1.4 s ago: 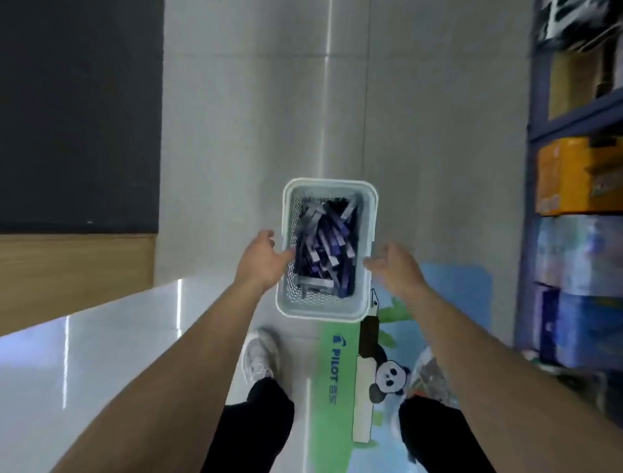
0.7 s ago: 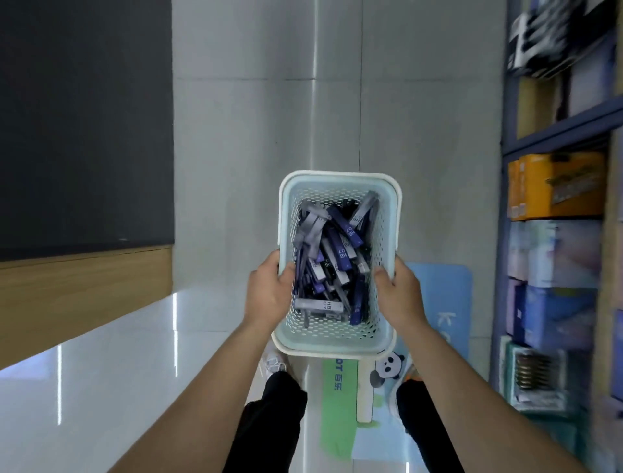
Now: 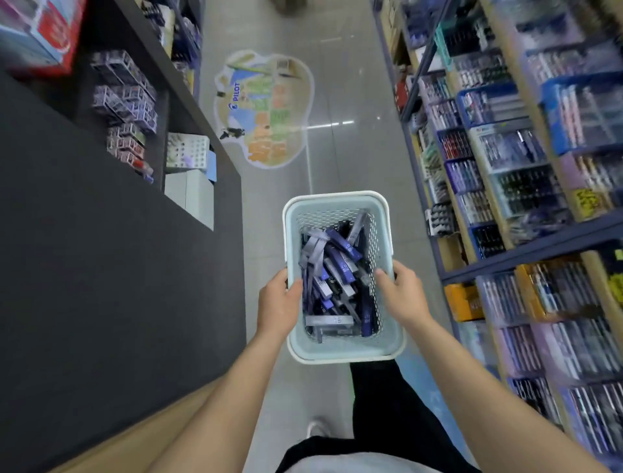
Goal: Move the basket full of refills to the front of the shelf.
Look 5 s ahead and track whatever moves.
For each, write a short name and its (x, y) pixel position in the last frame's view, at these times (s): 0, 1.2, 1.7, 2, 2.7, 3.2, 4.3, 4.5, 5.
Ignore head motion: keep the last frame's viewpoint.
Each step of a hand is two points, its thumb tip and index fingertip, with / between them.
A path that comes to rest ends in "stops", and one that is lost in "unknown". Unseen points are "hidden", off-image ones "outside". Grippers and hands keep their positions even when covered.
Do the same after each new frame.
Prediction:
pale green plastic basket of refills: (342, 278) outside outside outside outside outside outside outside outside
left hand: (297, 281)/(302, 286) outside outside outside outside outside outside outside outside
right hand: (379, 270)/(379, 283) outside outside outside outside outside outside outside outside

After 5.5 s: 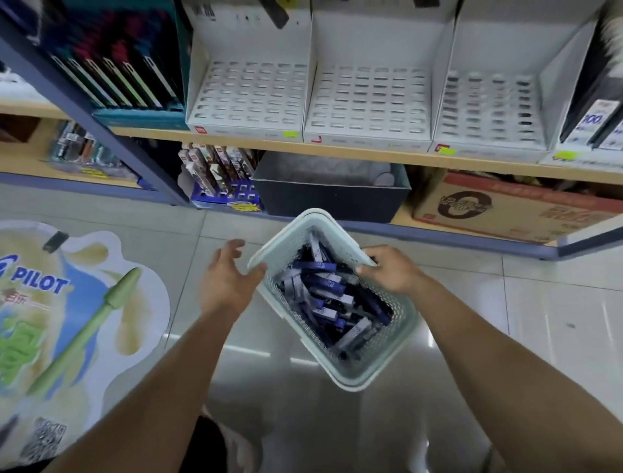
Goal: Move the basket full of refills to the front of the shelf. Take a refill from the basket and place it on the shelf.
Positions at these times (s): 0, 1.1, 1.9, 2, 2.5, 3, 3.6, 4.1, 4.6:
left hand: (264, 264)/(245, 249) (312, 303)/(301, 289) (322, 276)/(309, 273) (323, 279)/(311, 272) (334, 300)/(326, 269) (330, 305)/(324, 276) (328, 298)/(317, 277) (335, 292)/(324, 275) (330, 289)/(325, 272)
right hand: (355, 270)/(352, 263) (350, 298)/(356, 274) (335, 297)/(343, 286) (335, 298)/(344, 290) (342, 298)/(349, 276) (336, 306)/(351, 279) (346, 298)/(345, 289) (339, 304)/(338, 289) (336, 292)/(339, 283)

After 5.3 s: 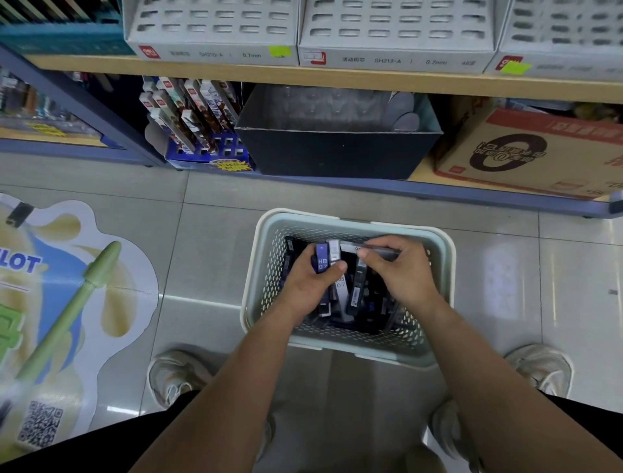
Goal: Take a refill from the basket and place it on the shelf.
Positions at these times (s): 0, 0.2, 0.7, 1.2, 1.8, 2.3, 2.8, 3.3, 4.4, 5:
bunch of refill cases: (331, 276) (334, 281) (324, 280) (319, 277) (311, 275) (268, 222) (196, 106) (194, 83) (204, 74) (184, 52)
translucent white refill case: (368, 251) (366, 255) (356, 263) (340, 261) (344, 275) (410, 197) outside outside outside outside
black refill case: hidden hidden hidden (328, 276) (324, 274) (295, 228) (198, 71) (193, 39) (207, 25) outside
translucent white refill case: hidden hidden hidden (319, 290) (312, 288) (268, 254) (202, 138) (203, 113) (219, 104) (204, 85)
left hand: (346, 264)/(338, 251) (352, 270)/(342, 254) (346, 275)/(332, 258) (336, 266)/(324, 255) (332, 260)/(323, 247) (332, 185)/(304, 149) (244, 43)/(226, 29) (228, 17)/(219, 17) outside outside
right hand: (358, 249)/(363, 243) (355, 256)/(359, 252) (352, 267)/(352, 265) (346, 269)/(342, 269) (343, 285)/(344, 244) (438, 153)/(477, 117) outside outside outside (298, 44)/(237, 12)

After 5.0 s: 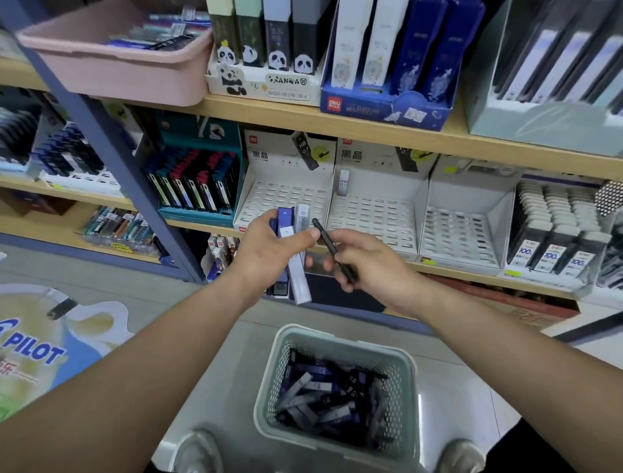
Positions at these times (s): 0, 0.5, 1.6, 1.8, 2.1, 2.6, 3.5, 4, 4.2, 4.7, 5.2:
bunch of refill cases: (290, 254) (299, 255) (297, 258) (299, 258) (299, 257) (308, 263) (314, 265) (301, 262) (294, 258) (290, 250) (288, 248)
black refill case: (334, 252) (337, 261) (361, 183) (357, 183) stops
translucent white refill case: (302, 224) (311, 227) (310, 233) (311, 232) (312, 230) (325, 232) (357, 226) (351, 222) (348, 189) (346, 184) (340, 187)
translucent white refill case: (295, 265) (302, 267) (299, 271) (302, 270) (303, 269) (311, 275) (317, 278) (304, 274) (297, 270) (295, 262) (294, 259)
blue refill case: hidden hidden hidden hidden hidden hidden (329, 240) (313, 239) (305, 234) (299, 225) (297, 223)
left hand: (317, 230)/(306, 227) (325, 236)/(317, 225) (322, 238)/(312, 235) (322, 237)/(312, 234) (323, 237)/(312, 233) (334, 245)/(328, 235) (343, 247)/(337, 242) (327, 245)/(319, 241) (315, 239)/(306, 235) (309, 228)/(301, 225) (307, 225)/(299, 223)
right hand: (335, 257)/(316, 247) (334, 250)/(326, 222) (369, 177)/(369, 173) (366, 176)/(362, 170) (365, 181)/(360, 166) (323, 226)/(326, 221) (351, 219)/(355, 207) (362, 203)/(363, 191) (357, 177)/(358, 172) (352, 174)/(351, 168) (349, 175)/(340, 167)

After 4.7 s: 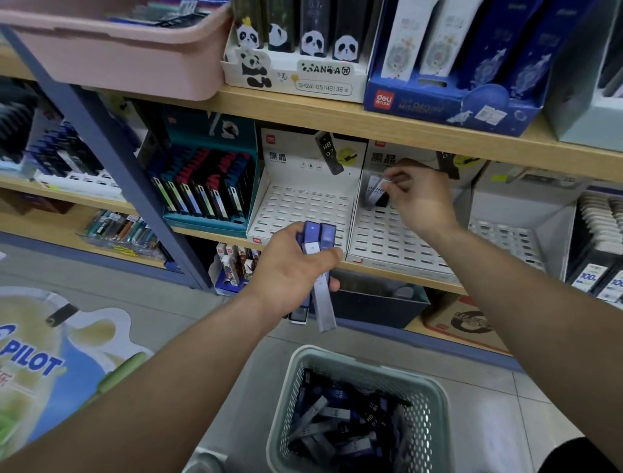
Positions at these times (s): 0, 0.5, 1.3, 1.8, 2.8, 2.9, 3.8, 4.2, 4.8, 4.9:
bunch of refill cases: (315, 273) (313, 270) (319, 266) (316, 263) (313, 271) (313, 270) (325, 289) (328, 288) (328, 282) (329, 282)
translucent white refill case: (320, 287) (319, 283) (338, 276) (359, 255) (375, 201) stops
blue refill case: (326, 244) (324, 241) (333, 240) (331, 253) (324, 260) (324, 260) (370, 252) (384, 244) (410, 232) (421, 210)
blue refill case: hidden hidden (314, 263) (312, 265) (309, 270) (309, 270) (327, 286) (330, 285) (331, 280) (330, 280)
left hand: (339, 248)/(328, 242) (337, 244)/(326, 241) (357, 229)/(340, 234) (339, 242)/(330, 228) (333, 247)/(328, 239) (335, 247)/(328, 237) (360, 263)/(357, 253) (361, 268)/(356, 260) (358, 261)/(352, 252) (356, 261)/(353, 253)
right hand: (384, 181)/(383, 174) (380, 183)/(370, 172) (334, 290)/(343, 266) (350, 265)/(359, 234) (380, 190)/(382, 185) (379, 191)/(376, 185) (380, 223)/(382, 223) (380, 225)/(389, 220) (420, 215)/(422, 202) (432, 200)/(433, 188)

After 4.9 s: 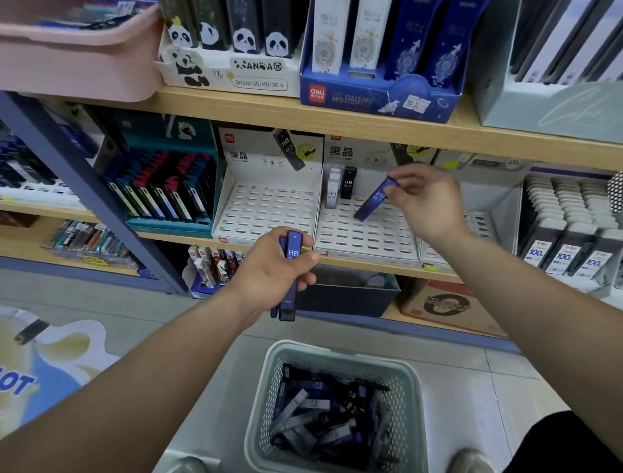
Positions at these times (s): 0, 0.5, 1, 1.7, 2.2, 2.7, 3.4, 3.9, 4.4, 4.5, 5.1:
bunch of refill cases: (289, 275) (285, 272) (286, 271) (286, 256) (281, 243) (288, 248) (295, 269) (293, 267) (299, 266) (299, 268) (298, 271)
blue refill case: (375, 199) (370, 185) (361, 185) (362, 179) stops
blue refill case: (290, 273) (286, 269) (286, 268) (290, 252) (295, 230) (318, 249) (371, 186) (361, 190) stops
black refill case: hidden hidden hidden hidden (287, 246) (296, 245) (304, 264) (303, 261) (310, 261) (310, 261) (329, 245)
left hand: (315, 252)/(312, 245) (310, 248)/(308, 243) (311, 244)/(307, 238) (302, 220)/(297, 220) (291, 222)/(299, 214) (296, 226)/(307, 222) (309, 243)/(318, 247) (307, 241)/(316, 242) (315, 241)/(327, 240) (318, 241)/(330, 239) (318, 243)/(334, 245)
right hand: (387, 189)/(387, 178) (380, 179)/(376, 170) (367, 181)/(360, 168) (296, 278)/(310, 268) (304, 258)/(305, 245) (314, 278)/(316, 234) (378, 175)/(382, 174) (370, 182)/(365, 172) (322, 221)/(318, 219) (314, 232)/(316, 227) (326, 220)/(333, 212)

